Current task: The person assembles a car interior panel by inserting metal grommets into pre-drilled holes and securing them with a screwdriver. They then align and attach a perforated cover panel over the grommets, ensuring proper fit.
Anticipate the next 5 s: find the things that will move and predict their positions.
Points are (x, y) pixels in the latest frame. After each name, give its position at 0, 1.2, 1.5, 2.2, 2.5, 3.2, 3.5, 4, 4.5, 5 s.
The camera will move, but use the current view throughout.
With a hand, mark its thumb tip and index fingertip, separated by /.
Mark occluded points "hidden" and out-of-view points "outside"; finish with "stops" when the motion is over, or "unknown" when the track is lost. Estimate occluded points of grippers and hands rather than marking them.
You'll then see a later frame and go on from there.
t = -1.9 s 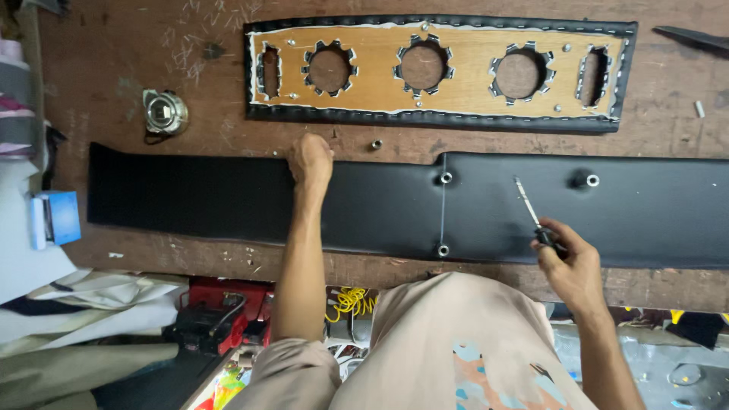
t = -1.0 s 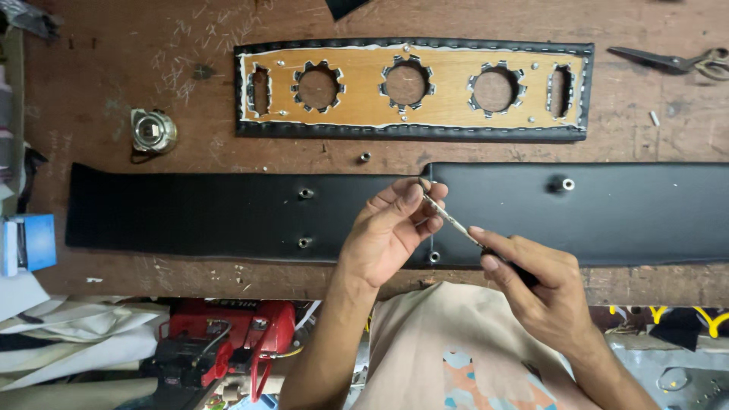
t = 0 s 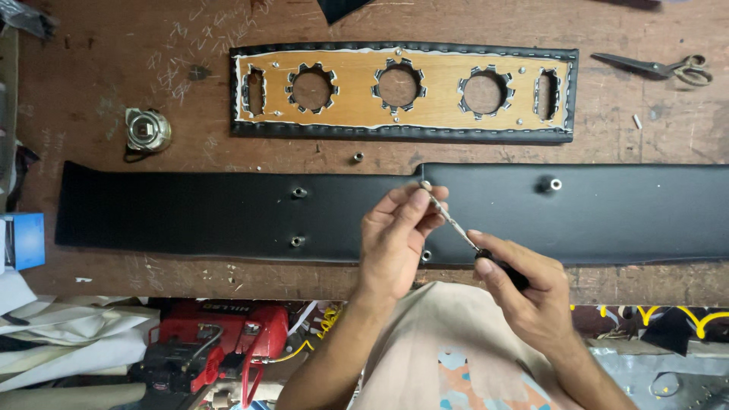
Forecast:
black-handled screwdriver: (477, 249) (512, 260) (484, 255) (467, 253) (475, 254) (512, 314) (557, 342) (657, 221) (632, 211) (627, 215)
cylindrical metal grommet: (357, 157) (365, 159) (367, 168) (396, 183) (432, 209) (476, 265) (515, 298) (605, 237) (582, 229) (579, 226)
small dark screw: (426, 186) (484, 207) (444, 200) (419, 199) hidden hidden hidden hidden hidden hidden
left hand: (418, 199)/(425, 188) (363, 162)/(359, 156) (355, 173)/(367, 144) (385, 188)/(397, 153) (421, 213)/(432, 177) (467, 274)/(474, 252) (493, 302)/(510, 289) (578, 236)/(600, 219) (559, 228)/(575, 217) (564, 226)/(565, 217)
right hand: (483, 265)/(477, 236) (518, 275)/(517, 245) (491, 271)/(486, 241) (473, 268)/(466, 240) (482, 272)/(475, 242) (515, 334)/(521, 318) (556, 356)/(577, 343) (634, 230)/(653, 214) (617, 221)/(627, 205) (610, 225)/(626, 209)

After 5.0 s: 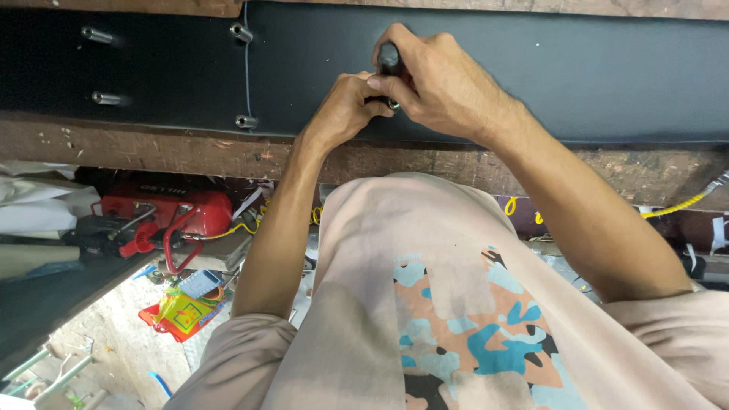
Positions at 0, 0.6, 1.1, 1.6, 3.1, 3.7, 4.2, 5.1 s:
left hand: (391, 110)/(393, 99) (389, 109)/(394, 95) (397, 105)/(398, 93) (395, 99)/(398, 92) (398, 98)/(400, 85) (399, 101)/(403, 86) (404, 102)/(403, 93) (401, 102)/(397, 91)
right hand: (371, 81)/(386, 57) (375, 88)/(387, 64) (384, 87)/(395, 64) (375, 90)/(387, 61) (375, 81)/(389, 58) (382, 85)/(395, 66) (382, 91)/(394, 73) (388, 95)/(396, 74)

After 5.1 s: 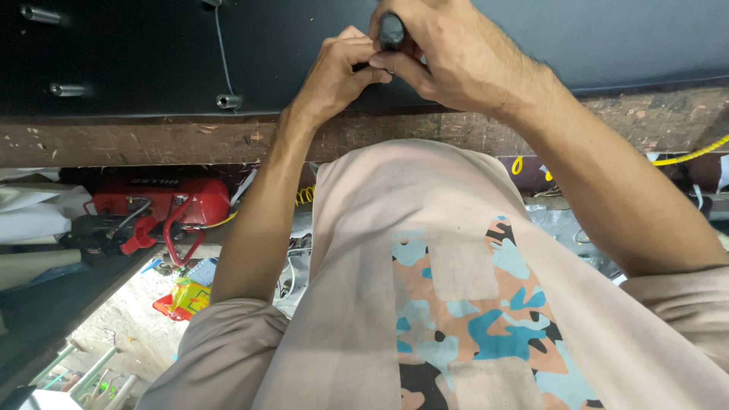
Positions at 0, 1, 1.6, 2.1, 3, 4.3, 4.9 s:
black-handled screwdriver: (391, 38) (388, 43) (380, 16) (381, 42) (383, 78) (365, 80) (381, 88)
cylindrical metal grommet: hidden hidden (382, 68) (376, 72) (390, 89) (377, 88) (383, 90)
left hand: (391, 78)/(385, 66) (391, 72)/(390, 72) (382, 80)/(386, 69) (378, 75)/(376, 74) (380, 86)/(394, 79) (366, 84)/(381, 82) (370, 86)/(384, 86)
right hand: (379, 63)/(386, 38) (375, 69)/(381, 32) (392, 47)/(389, 38) (392, 68)/(404, 70) (380, 73)/(412, 82) (381, 94)/(390, 86) (397, 100)/(408, 106)

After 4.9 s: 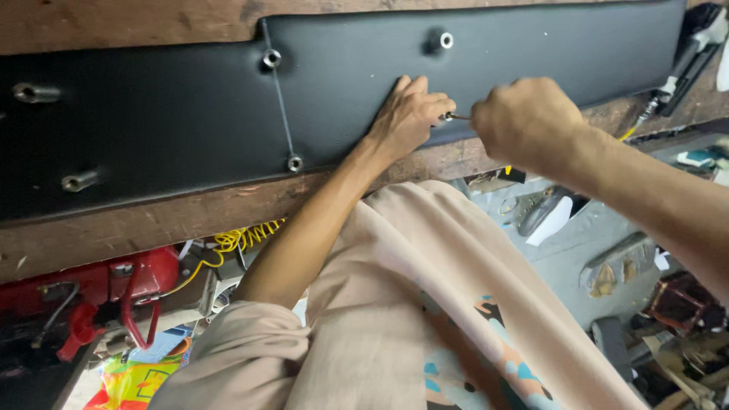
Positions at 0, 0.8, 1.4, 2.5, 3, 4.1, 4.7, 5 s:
black-handled screwdriver: (472, 118) (468, 122) (456, 121) (464, 118) (464, 123) (458, 128) (460, 125) (464, 127)
right hand: (494, 128)/(501, 130) (475, 133)/(496, 119) (479, 141)/(484, 133) (456, 116)/(485, 115) (465, 122)/(490, 131) (482, 136)/(491, 122) (482, 139)/(488, 129) (467, 126)/(495, 134)

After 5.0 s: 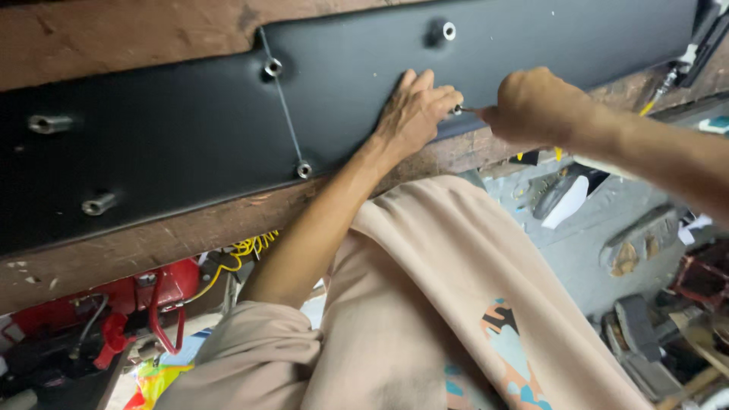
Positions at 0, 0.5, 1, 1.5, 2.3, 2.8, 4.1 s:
black-handled screwdriver: (481, 112) (474, 112) (477, 112) (474, 112) (462, 116) (474, 111) (525, 151)
cylindrical metal grommet: (456, 109) (450, 112) (452, 112) (448, 113) (448, 113) (451, 110) (455, 92)
left hand: (439, 111)/(456, 103) (440, 110)/(456, 101) (438, 112)/(452, 108) (433, 114)/(450, 108) (431, 109)/(449, 106) (436, 108)/(455, 103) (434, 114)/(424, 82)
right hand: (484, 110)/(515, 117) (464, 107)/(500, 106) (472, 110)/(509, 113) (472, 111)/(495, 114) (491, 133)/(501, 127) (472, 114)/(500, 125) (526, 184)/(521, 170)

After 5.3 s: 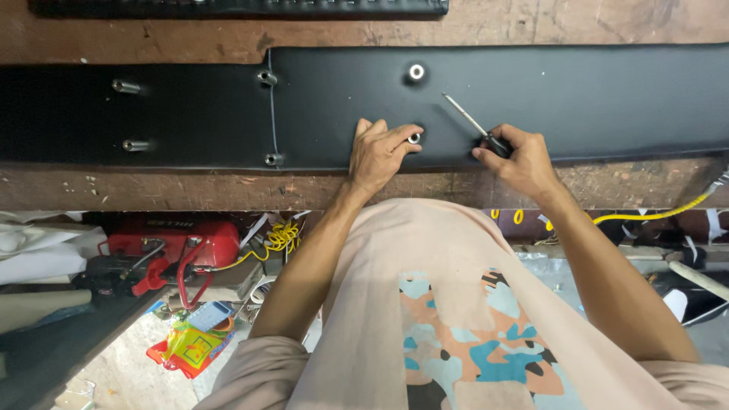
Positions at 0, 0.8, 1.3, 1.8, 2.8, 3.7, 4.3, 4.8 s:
black-handled screwdriver: (486, 136) (484, 139) (486, 140) (485, 161) (484, 161) (523, 137) (460, 114) (428, 138)
cylindrical metal grommet: (413, 139) (416, 148) (419, 150) (424, 145) (427, 150) (429, 145) (429, 148) hidden
left hand: (421, 148)/(420, 132) (416, 152)/(426, 144) (418, 154)/(428, 145) (423, 155)/(427, 132) (430, 152)/(431, 136) stops
right hand: (477, 152)/(488, 149) (477, 155)/(488, 150) (480, 155)/(491, 150) (490, 167)/(487, 154) (493, 163)/(487, 155) (540, 141)/(545, 110) (519, 67)/(507, 117) (433, 140)/(448, 159)

